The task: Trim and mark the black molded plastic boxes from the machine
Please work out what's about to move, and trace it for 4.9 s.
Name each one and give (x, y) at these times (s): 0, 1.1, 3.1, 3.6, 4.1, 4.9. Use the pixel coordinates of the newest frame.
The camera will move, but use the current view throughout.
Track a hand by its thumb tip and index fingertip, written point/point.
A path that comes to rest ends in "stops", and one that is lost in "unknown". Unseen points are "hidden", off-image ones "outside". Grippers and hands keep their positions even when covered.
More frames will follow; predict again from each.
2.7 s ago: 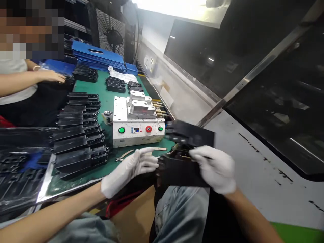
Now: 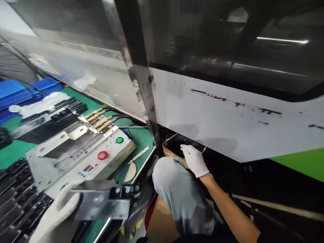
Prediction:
black molded plastic box: hidden (57, 135) (70, 141) stops
right hand: (181, 146)/(177, 145) (62, 139)/(38, 125) (24, 108)/(22, 96) (8, 91)/(23, 86) (21, 109)/(41, 109) (116, 141)/(119, 143)

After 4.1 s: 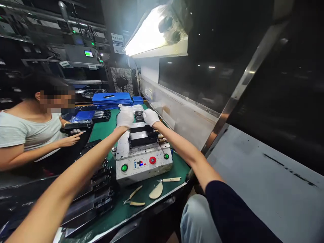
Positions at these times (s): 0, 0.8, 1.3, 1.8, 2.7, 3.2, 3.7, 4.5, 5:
thin metal rod: hidden hidden (178, 176) (169, 168) (168, 154) hidden hidden (170, 161) (167, 157)
right hand: (142, 114)/(145, 117) (165, 157)/(165, 160) (185, 197)/(185, 205) (174, 187)/(168, 190) (172, 173)/(162, 173) unknown

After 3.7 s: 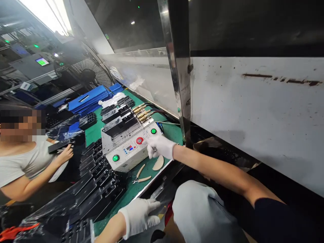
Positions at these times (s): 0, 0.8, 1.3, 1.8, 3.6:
cream-handled cutting pliers: (141, 176) (141, 176) (141, 176) (141, 176) (120, 138)
thin metal rod: hidden (149, 134) (149, 132) (143, 124) hidden
left hand: (160, 220)/(165, 208) (157, 214)/(160, 204) unknown

